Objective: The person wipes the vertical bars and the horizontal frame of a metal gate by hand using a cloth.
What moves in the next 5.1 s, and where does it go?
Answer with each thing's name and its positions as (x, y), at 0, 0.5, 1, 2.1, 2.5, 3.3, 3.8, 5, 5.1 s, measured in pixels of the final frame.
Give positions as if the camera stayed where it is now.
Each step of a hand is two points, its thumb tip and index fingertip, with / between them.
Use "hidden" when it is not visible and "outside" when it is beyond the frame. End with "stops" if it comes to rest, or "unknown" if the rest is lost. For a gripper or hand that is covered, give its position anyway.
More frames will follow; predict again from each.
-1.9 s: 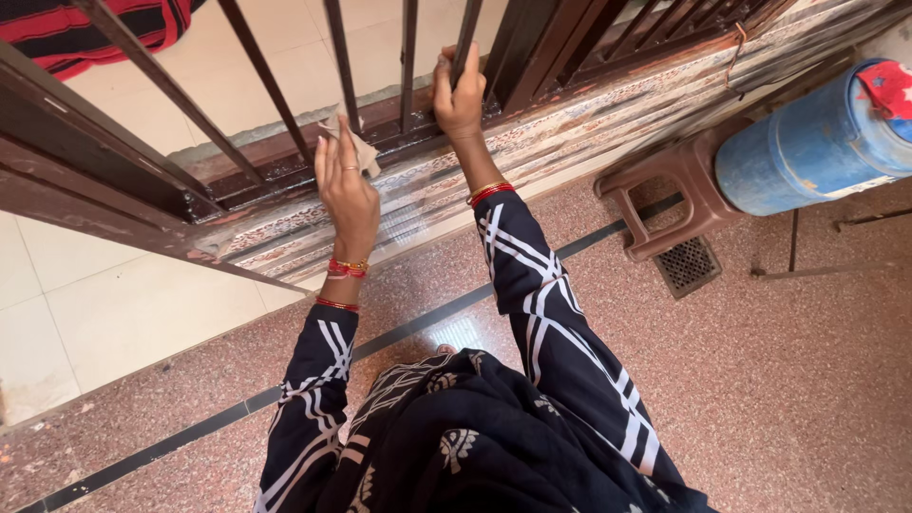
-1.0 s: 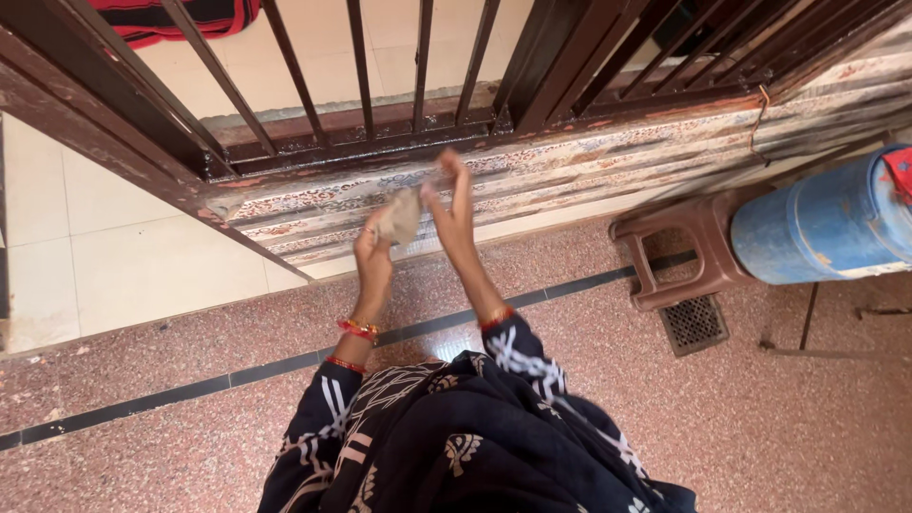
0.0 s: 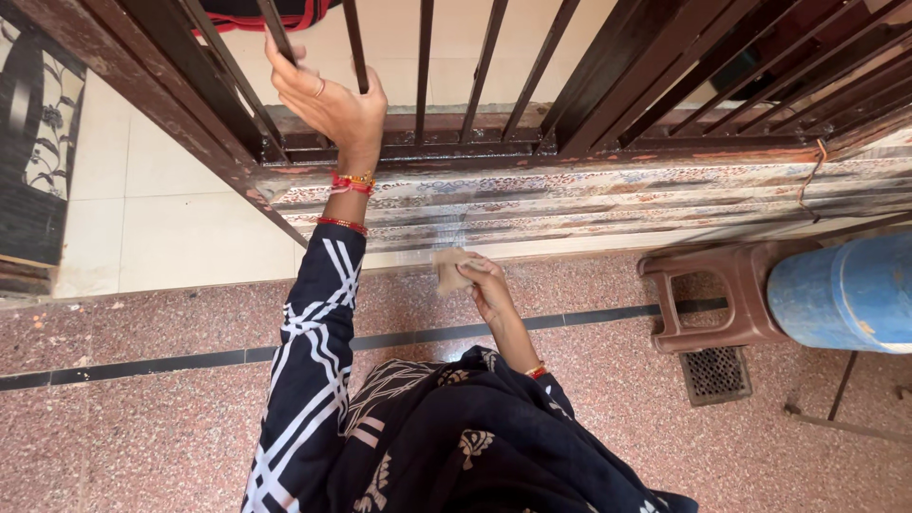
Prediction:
small beige cleaning cloth: (452, 268) (506, 156) hidden (397, 160) (471, 156) (313, 164) (487, 159) (520, 155) (504, 155)
left hand: (365, 54)/(264, 38) (361, 69)/(269, 44) stops
right hand: (462, 266)/(461, 255) (488, 152)/(495, 144) (360, 187)/(360, 166) (407, 180)/(384, 151) (467, 174)/(463, 151) (335, 200)/(324, 174) (478, 175)/(472, 154) (501, 179)/(503, 146) (488, 179)/(484, 144)

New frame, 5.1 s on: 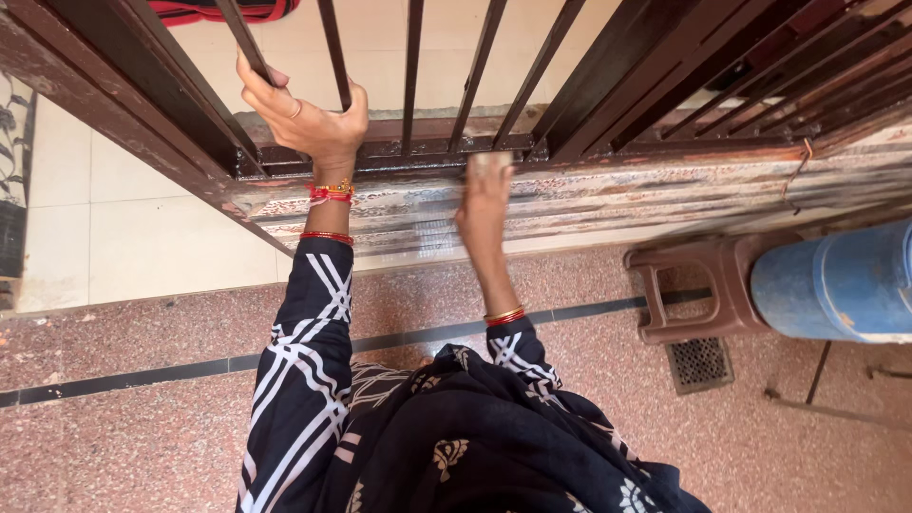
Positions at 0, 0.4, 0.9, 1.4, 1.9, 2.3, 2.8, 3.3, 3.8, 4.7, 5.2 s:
small beige cleaning cloth: (490, 162) (367, 174) (452, 180) (492, 171) (455, 152) (452, 163) (469, 164) (296, 173) (441, 168) (455, 222) (496, 128)
right hand: (474, 187)/(469, 152) (371, 214)/(349, 190) (461, 194)/(463, 173) (502, 177)/(513, 166) (458, 155)/(457, 125) (477, 175)/(459, 147) (489, 188)/(468, 158) (329, 200)/(321, 177) (458, 174)/(439, 162) (478, 212)/(463, 205) (511, 117)/(501, 90)

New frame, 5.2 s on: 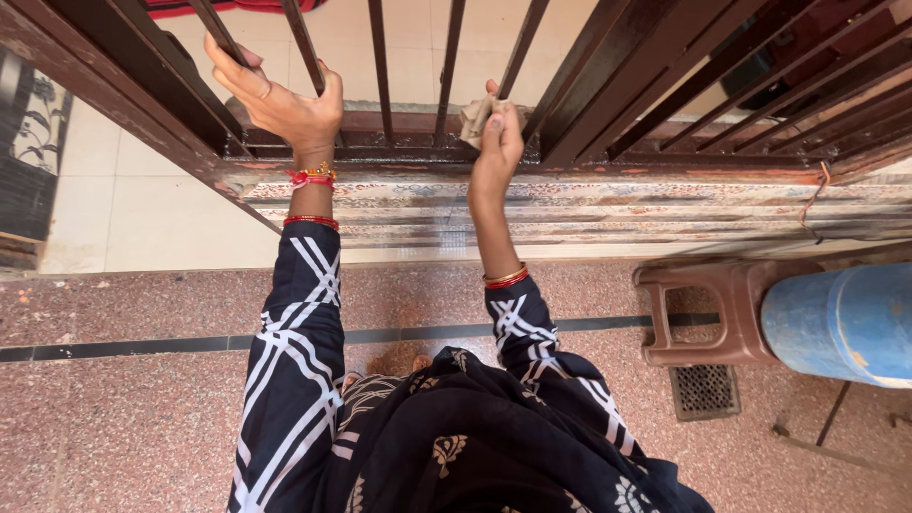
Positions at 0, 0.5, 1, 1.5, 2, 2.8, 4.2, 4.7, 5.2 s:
small beige cleaning cloth: (482, 121) (518, 15) (475, 130) (543, 123) (534, 123) (521, 123) (543, 125) (606, 5) (538, 123)
left hand: (317, 62)/(205, 36) (316, 62)/(202, 32) (313, 63)/(198, 34) (314, 65)/(203, 33) (312, 64)/(200, 32) (317, 65)/(204, 35) (323, 67)/(209, 29) (326, 65)/(211, 25) (329, 60)/(216, 21)
right hand: (497, 111)/(490, 83) outside (484, 125)/(479, 117) (553, 132)/(546, 126) outside (525, 120)/(545, 106) (542, 131)/(540, 107) outside (539, 130)/(546, 107)

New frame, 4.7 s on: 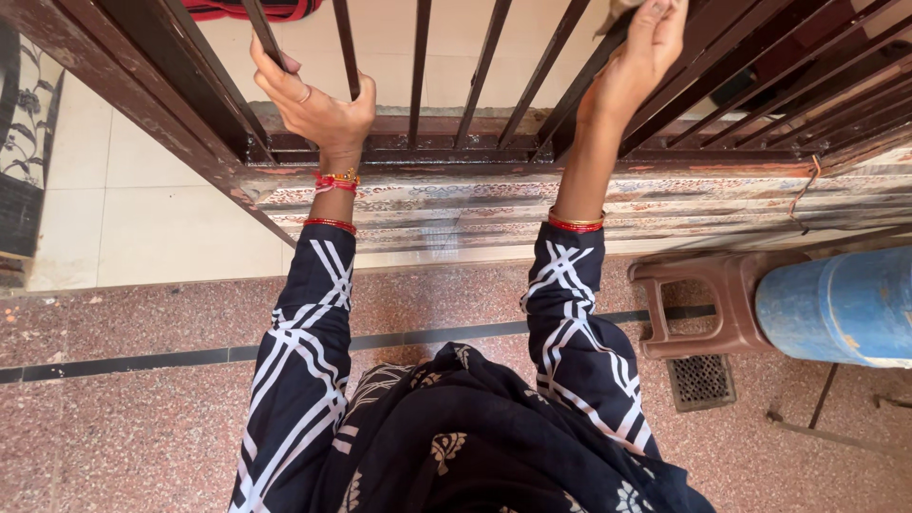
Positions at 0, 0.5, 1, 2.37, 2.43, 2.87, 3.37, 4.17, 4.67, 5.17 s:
small beige cleaning cloth: (624, 11) (554, 124) (525, 180) (660, 111) (653, 124) (730, 135) (718, 135) (702, 136) (824, 32) (697, 121)
left hand: (356, 73)/(255, 37) (359, 68)/(260, 33) (359, 64)/(257, 32) (328, 80)/(254, 66) (326, 81)/(251, 68) (321, 82)/(238, 63) (324, 80)/(242, 58) (326, 83)/(246, 62) (331, 81)/(254, 59) (323, 79)/(250, 59)
right hand: (661, 3)/outside (554, 130)/(561, 108) (542, 184)/(537, 172) (672, 99)/(683, 79) (662, 114)/(676, 92) (753, 141)/(767, 113) (852, 8)/outside (687, 142)/(687, 129) (881, 7)/(851, 10) (710, 108)/(697, 101)

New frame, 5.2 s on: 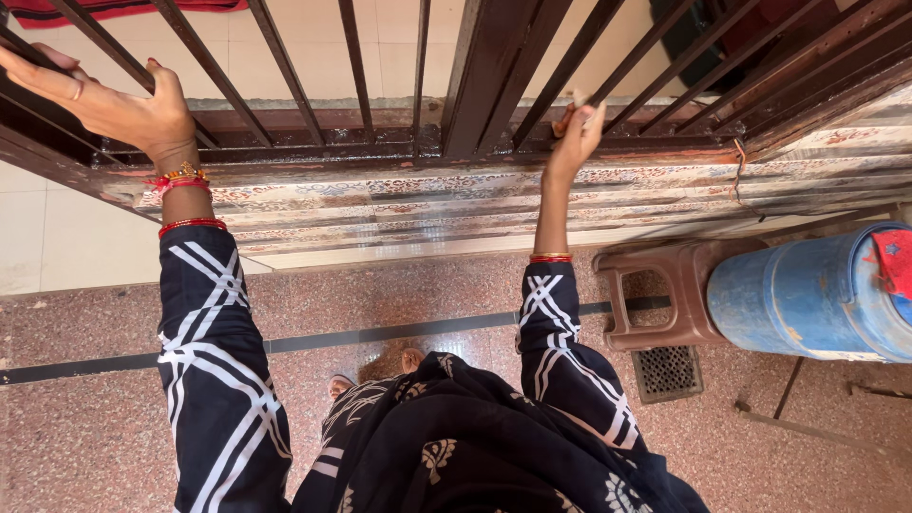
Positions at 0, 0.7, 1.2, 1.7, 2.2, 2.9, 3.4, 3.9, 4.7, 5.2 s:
small beige cleaning cloth: (576, 114) (634, 55) outside (587, 119) (644, 23) (544, 106) (607, 57) (458, 32) outside (402, 18)
left hand: (148, 78)/(10, 59) (155, 72)/outside (148, 75)/outside (146, 76)/outside (154, 81)/(10, 50) (160, 81)/(16, 49) (158, 82)/(5, 42) (151, 85)/outside (141, 79)/outside (138, 63)/outside
right hand: (585, 100)/(576, 92) (640, 55)/(639, 27) outside (575, 125)/(583, 106) (639, 39)/(640, 14) (540, 109)/(545, 85) (568, 50)/(629, 12) (436, 53)/(454, 9) (451, 3)/outside (387, 30)/outside

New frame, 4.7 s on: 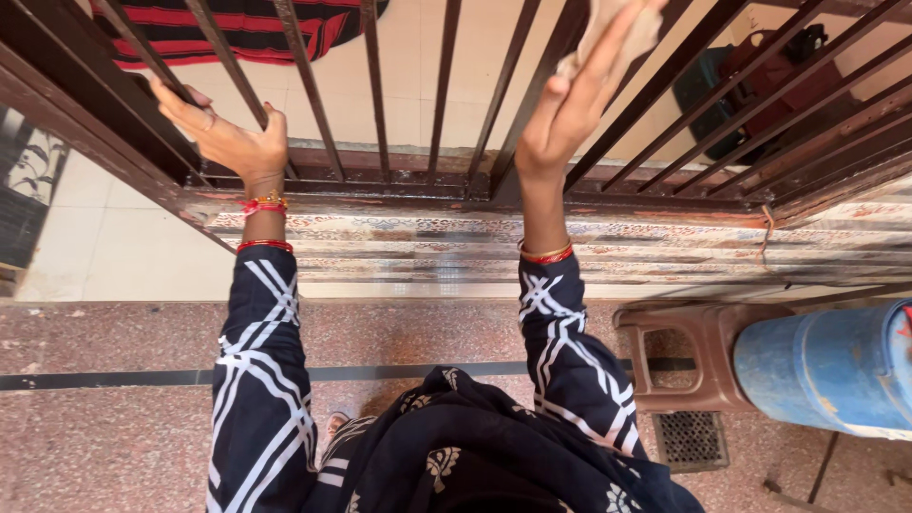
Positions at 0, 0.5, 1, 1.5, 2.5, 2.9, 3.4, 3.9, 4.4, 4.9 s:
small beige cleaning cloth: (620, 31) (502, 81) (481, 163) (441, 71) (443, 174) (401, 185) (381, 29) (382, 160) (359, 95) (323, 99)
left hand: (264, 115)/(151, 83) (266, 102)/(152, 71) (275, 99)/(159, 63) (277, 107)/(166, 68) (284, 106)/(174, 72) (283, 106)/(172, 70) (279, 100)/(173, 65) (275, 106)/(162, 67) stops
right hand: (559, 75)/(610, 24) (488, 90)/(520, 65) (456, 183)/(476, 162) (440, 84)/(462, 55) (428, 182)/(442, 159) (404, 192)/(412, 169) (385, 43)/(391, 14) (376, 162)/(368, 155) (353, 115)/(351, 107) (315, 112)/(315, 111)

